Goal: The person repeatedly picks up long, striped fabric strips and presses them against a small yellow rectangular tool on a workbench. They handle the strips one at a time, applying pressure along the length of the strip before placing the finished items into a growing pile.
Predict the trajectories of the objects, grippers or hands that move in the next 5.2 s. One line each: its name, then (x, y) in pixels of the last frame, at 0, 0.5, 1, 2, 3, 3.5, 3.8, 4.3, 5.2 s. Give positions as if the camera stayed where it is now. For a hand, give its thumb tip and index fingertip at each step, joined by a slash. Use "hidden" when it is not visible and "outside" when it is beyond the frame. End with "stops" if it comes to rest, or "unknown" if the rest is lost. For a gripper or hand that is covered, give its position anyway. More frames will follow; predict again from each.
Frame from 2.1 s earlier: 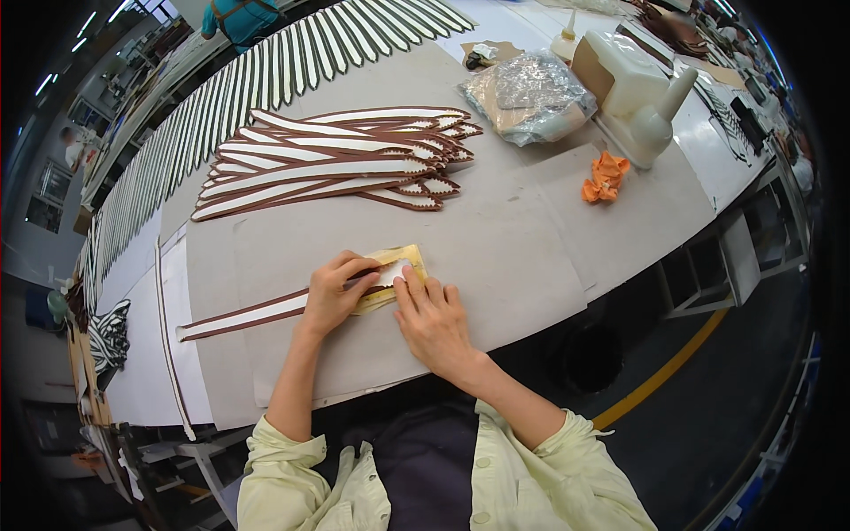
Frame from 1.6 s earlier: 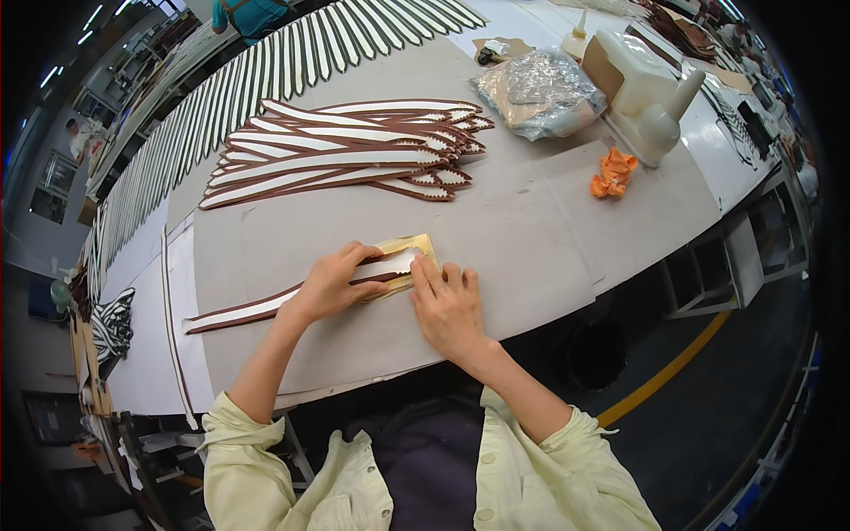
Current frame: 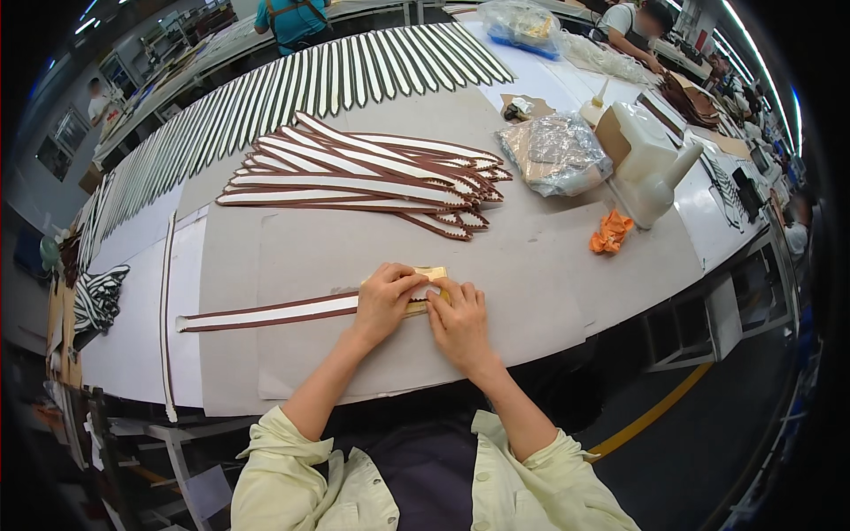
left hand: (414, 287)/(423, 277) (414, 302)/(428, 285) (409, 305)/(423, 282) (384, 310)/(395, 287) (413, 328)/(414, 299) (417, 329)/(422, 297) (416, 328)/(427, 294) (414, 323)/(431, 291) (407, 316)/(418, 284)
right hand: (430, 308)/(431, 295) (436, 319)/(432, 291) (435, 316)/(430, 293) (438, 308)/(434, 294) (426, 291)/(435, 289) (428, 287)/(436, 280) (429, 284)/(437, 278) (455, 308)/(444, 292) (447, 315)/(439, 286)

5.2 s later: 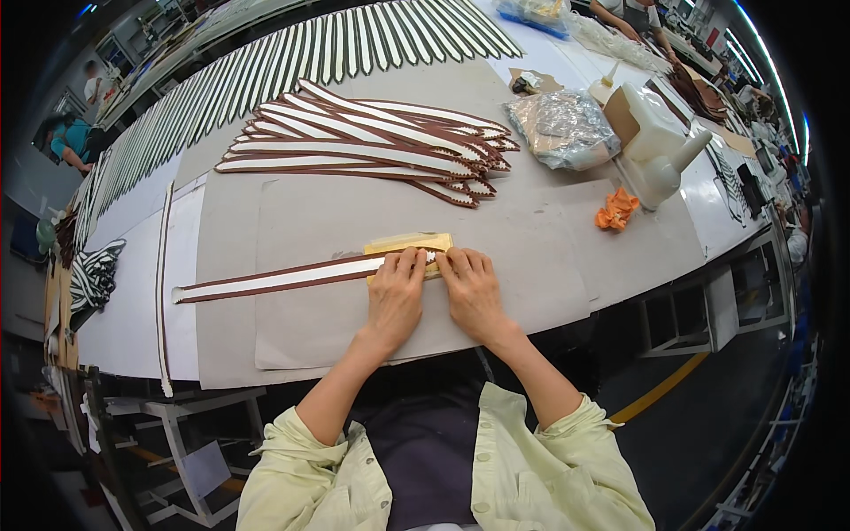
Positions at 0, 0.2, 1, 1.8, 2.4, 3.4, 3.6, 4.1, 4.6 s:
white strip with brown edges: (305, 276) (308, 275) (300, 278) (304, 276) (303, 276) (261, 268) (299, 269) (301, 270) (313, 271)
left hand: (410, 283)/(421, 251) (411, 283)/(423, 251) (404, 291)/(418, 261) (388, 296)/(398, 264) (358, 276)/(346, 248) (147, 264)/(119, 283) (339, 245)/(322, 218) (408, 250)/(404, 240) (414, 255)/(410, 249)
right hand: (451, 283)/(443, 253) (451, 283)/(443, 253) (440, 283)/(433, 254) (429, 295)/(416, 270) (436, 296)/(426, 271) (408, 265)/(407, 265) (407, 260)/(407, 260) (456, 271)/(453, 261) (439, 297)/(434, 267)

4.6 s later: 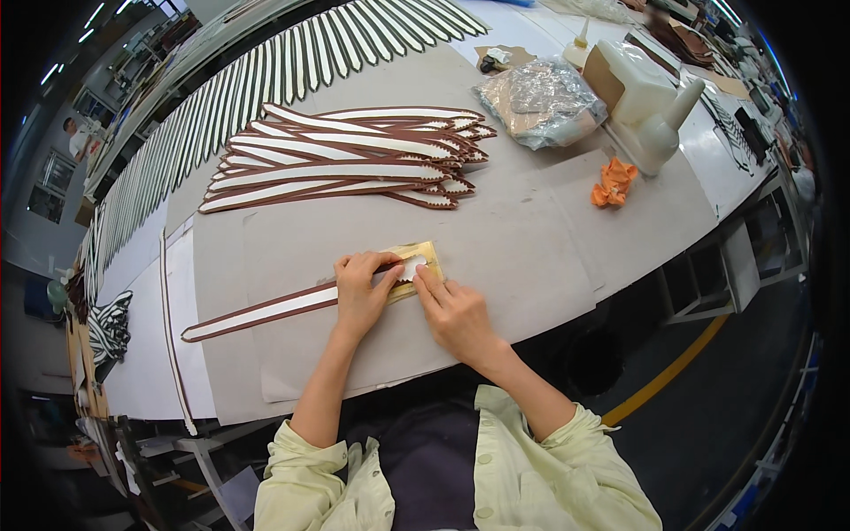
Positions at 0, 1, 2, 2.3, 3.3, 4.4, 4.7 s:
left hand: (400, 268)/(395, 262) (398, 273)/(393, 260) (391, 289)/(395, 257) (385, 281)/(396, 256) (395, 275)/(394, 256) (396, 280)/(414, 258) (396, 285)/(412, 260)

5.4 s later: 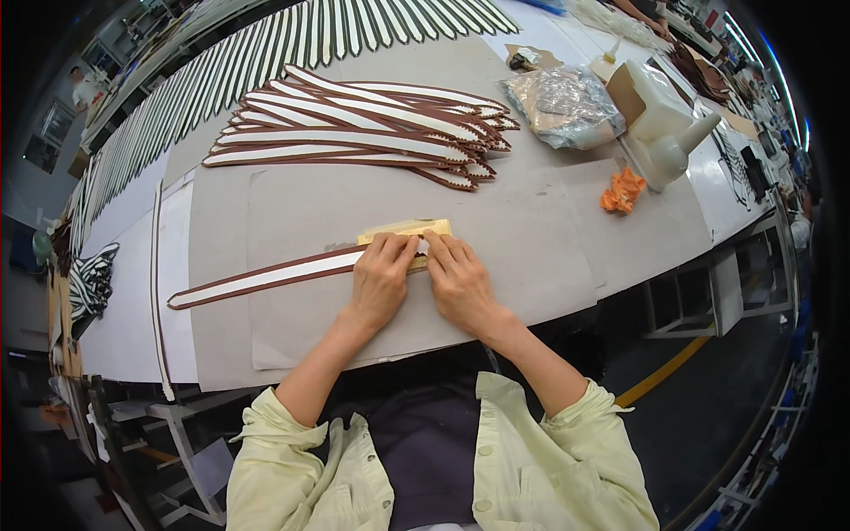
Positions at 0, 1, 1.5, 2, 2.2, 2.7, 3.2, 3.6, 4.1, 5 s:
left hand: (399, 262)/(415, 237) (396, 263)/(411, 240) (398, 290)/(413, 256) (403, 288)/(420, 254) (404, 287)/(421, 253) (402, 285)/(426, 251) (407, 281)/(432, 246) (407, 281)/(434, 245) (408, 282)/(427, 250) (371, 251)/(367, 237)
right hand: (436, 277)/(432, 255) (435, 272)/(431, 253) (429, 250)/(433, 248) (431, 249)/(436, 248) (434, 247)/(439, 245) (437, 243)/(442, 241) (439, 238)/(440, 235) (460, 267)/(445, 241) (451, 272)/(446, 245) (446, 258)/(435, 233)

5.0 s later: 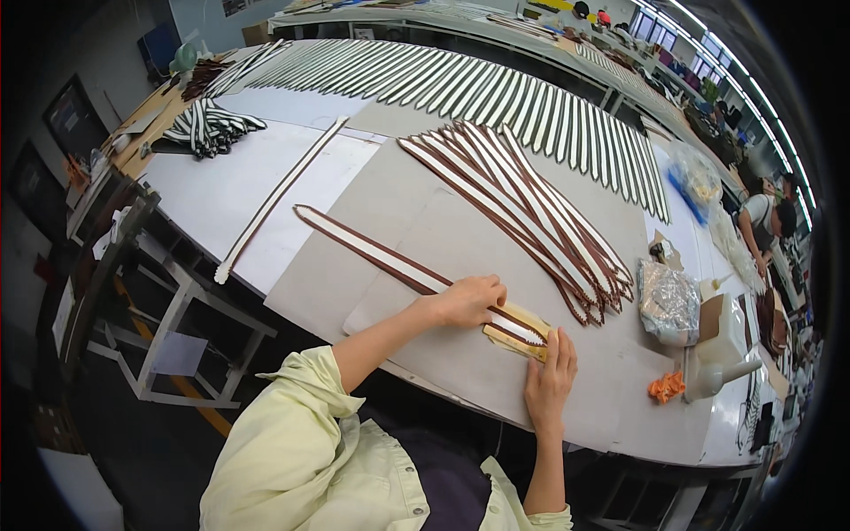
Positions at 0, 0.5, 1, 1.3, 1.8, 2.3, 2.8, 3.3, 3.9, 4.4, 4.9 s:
white strip with brown edges: (414, 275) (444, 281) (518, 202) (528, 221) stops
white strip with brown edges: (276, 194) (276, 194) (276, 194) (288, 189) (435, 194) (422, 271) (446, 292) (462, 294) (468, 297) stops
left hand: (490, 316)/(496, 305) (398, 266)/(401, 253) (310, 194)/(302, 177) (271, 221)/(256, 216) (423, 209)/(418, 196) (337, 230)/(339, 219) (525, 324)/(526, 317) (519, 331)/(524, 323) (516, 343)/(526, 323) (510, 343)/(524, 324) (509, 335)/(528, 327)
right hand: (540, 359)/(548, 337) (556, 346)/(555, 338) (584, 285)/(583, 280) (602, 305)/(607, 295) (496, 309)/(472, 296) (510, 314)/(502, 309) (486, 350)/(485, 335) (513, 369)/(531, 352) (515, 371)/(535, 350) stops

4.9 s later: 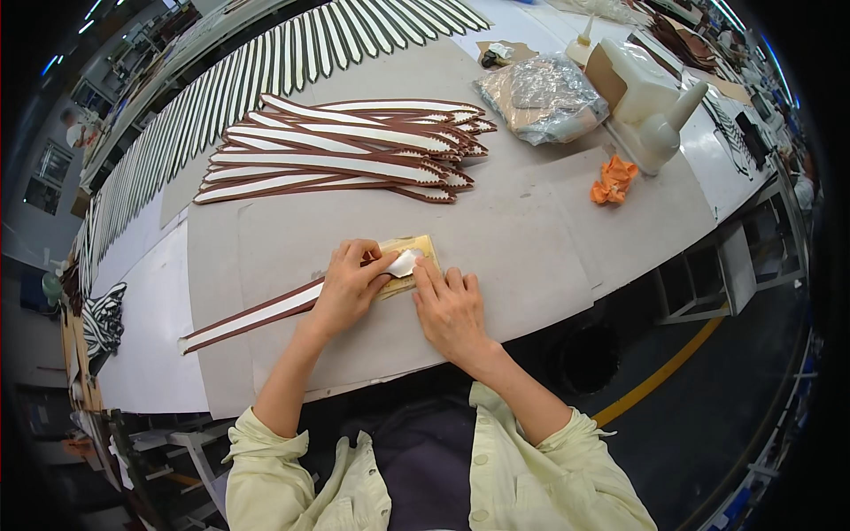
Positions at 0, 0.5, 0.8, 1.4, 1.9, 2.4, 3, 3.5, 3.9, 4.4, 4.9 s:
left hand: (385, 277)/(394, 255) (360, 287)/(374, 270) (360, 283)/(372, 266) (397, 263)/(410, 251) (392, 272)/(412, 254) (387, 277)/(400, 254) (383, 282)/(397, 257) (381, 296)/(390, 268) (386, 310)/(397, 277) (392, 304)/(405, 271) (393, 303)/(410, 270)
right hand: (421, 297)/(421, 267) (425, 289)/(420, 265) (421, 286)/(417, 265) (423, 285)/(419, 268) (424, 292)/(420, 267) (423, 293)/(418, 268) (421, 292)/(416, 270) (425, 286)/(419, 268) (416, 268)/(420, 264) (416, 267)/(421, 262) (418, 260)/(425, 257)

